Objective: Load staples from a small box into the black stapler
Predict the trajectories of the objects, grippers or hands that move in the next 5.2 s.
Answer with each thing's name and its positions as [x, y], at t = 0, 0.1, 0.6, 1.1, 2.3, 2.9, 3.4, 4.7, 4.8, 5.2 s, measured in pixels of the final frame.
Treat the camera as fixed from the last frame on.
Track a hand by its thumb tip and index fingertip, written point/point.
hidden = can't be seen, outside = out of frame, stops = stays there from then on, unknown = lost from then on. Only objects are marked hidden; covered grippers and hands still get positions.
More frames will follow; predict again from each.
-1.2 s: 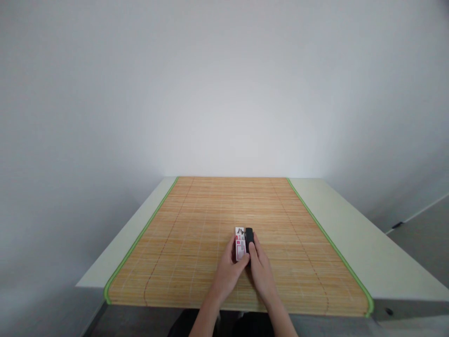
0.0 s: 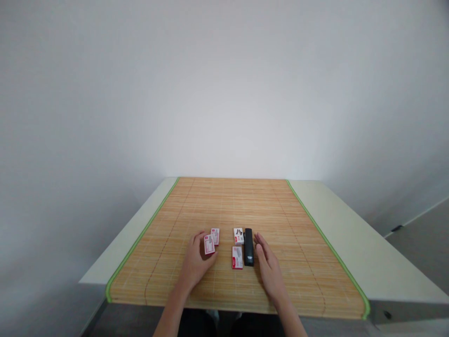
black stapler: [249, 247] [249, 247] [249, 247] [250, 244] [235, 244] [251, 248] [241, 253] stops
red and white sliding staple box: [237, 257] [237, 257] [237, 258] [238, 258] [244, 266] [244, 266] [242, 265] [249, 270] stops
small red-edged staple box: [209, 244] [206, 252] [198, 258] stops
small white box with black picture: [239, 236] [239, 236] [239, 234] [228, 219] stops
left hand: [213, 250]/[209, 235] [210, 259]/[206, 242] [242, 253]/[249, 243] [242, 256]/[238, 243] [242, 266]/[238, 248] [243, 267]/[238, 245] [236, 277]/[237, 264] [235, 269]/[236, 255] [237, 269]/[238, 252] [240, 271]/[237, 250]
right hand: [259, 247]/[258, 235] [258, 248]/[258, 235] [255, 250]/[257, 235] [247, 249]/[254, 236] [235, 246]/[231, 239] [278, 242]/[275, 235] [257, 276]/[255, 270] [251, 261]/[247, 247] [245, 252]/[241, 243] [238, 245]/[237, 243]

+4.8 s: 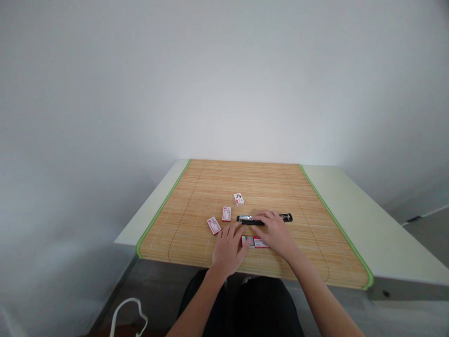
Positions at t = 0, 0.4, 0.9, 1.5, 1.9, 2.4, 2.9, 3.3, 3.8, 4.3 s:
red and white sliding staple box: [258, 242] [258, 242] [258, 242] [255, 242] [246, 242] [248, 242] [260, 242] [256, 242] stops
left hand: [248, 242]/[249, 228] [250, 243]/[248, 226] [250, 245]/[248, 226] [247, 251]/[246, 234] [244, 249]/[245, 237] [243, 250]/[245, 237] [246, 250]/[246, 239] [250, 250]/[248, 239] [249, 240]/[249, 226] [253, 242]/[248, 223]
right hand: [255, 228]/[252, 220] [248, 222]/[247, 221] [248, 223]/[247, 220] [245, 214]/[243, 215] [248, 244]/[247, 246] [250, 242]/[247, 243] [273, 248]/[266, 240] [263, 247]/[260, 246] [289, 221]/[289, 207] [267, 215]/[264, 205]

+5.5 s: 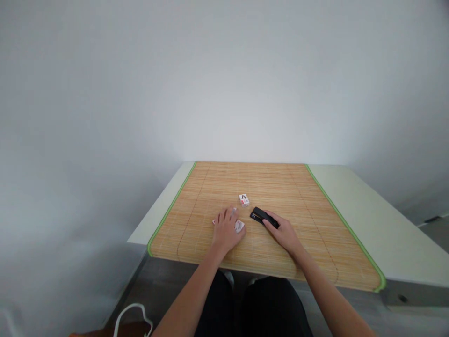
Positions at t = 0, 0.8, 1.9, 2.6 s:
black stapler: [263, 217] [264, 217] [229, 217] [220, 215]
red and white sliding staple box: [239, 226] [212, 216] stops
small red-edged staple box: [215, 222] [199, 218] hidden hidden
small red-edged staple box: [234, 211] [206, 205] stops
small white box with black picture: [244, 199] [246, 198] [217, 198] [217, 198]
left hand: [243, 227]/[241, 211] [249, 205]/[252, 197] [206, 206]/[207, 201] [207, 207]/[207, 201]
right hand: [267, 222]/[264, 212] [267, 223]/[264, 212] [226, 231]/[232, 207] [220, 230]/[225, 207]

